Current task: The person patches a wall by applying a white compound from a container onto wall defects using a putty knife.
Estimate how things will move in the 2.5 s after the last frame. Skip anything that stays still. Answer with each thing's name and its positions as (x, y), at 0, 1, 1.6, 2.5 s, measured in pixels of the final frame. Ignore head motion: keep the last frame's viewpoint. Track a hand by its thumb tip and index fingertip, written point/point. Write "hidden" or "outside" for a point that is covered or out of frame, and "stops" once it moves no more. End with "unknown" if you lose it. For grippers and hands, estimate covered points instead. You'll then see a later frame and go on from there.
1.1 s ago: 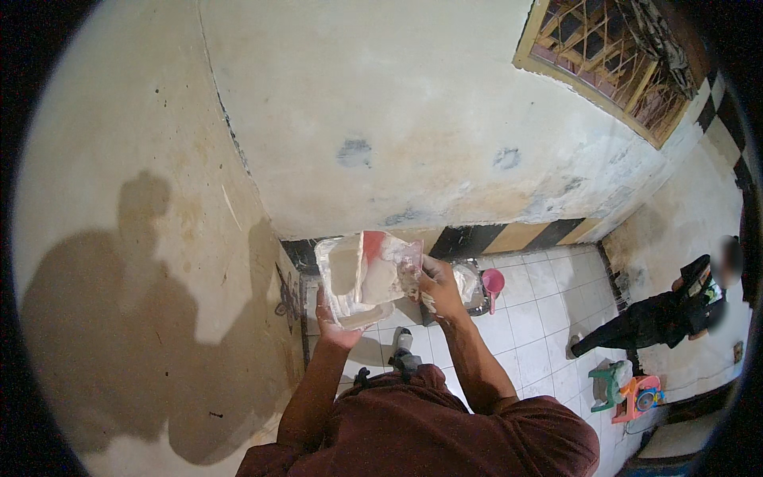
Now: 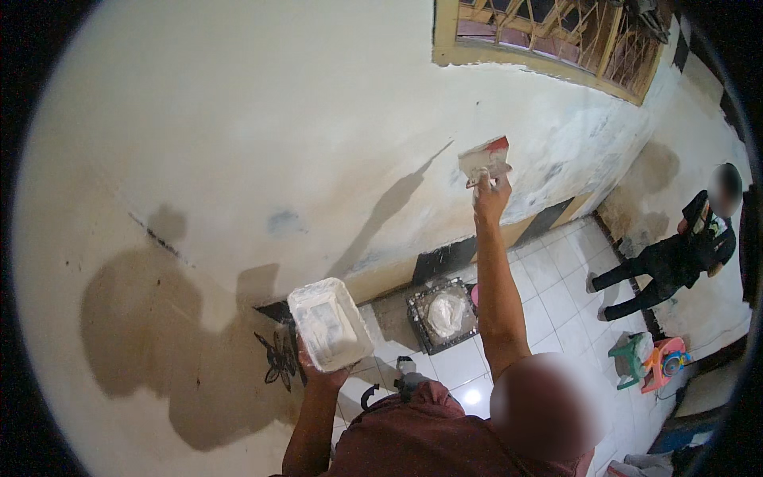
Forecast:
white plastic putty container: (329, 324) (324, 318) (305, 321) (310, 321)
red putty knife: (484, 162) (473, 169) (452, 176) (494, 144)
left hand: (319, 340)/(327, 314) (346, 340)/(322, 310) (283, 338)/(299, 313) (310, 341)/(306, 311)
right hand: (482, 168)/(483, 168) (475, 166)/(472, 165) (444, 196)/(447, 196) (484, 155)/(487, 160)

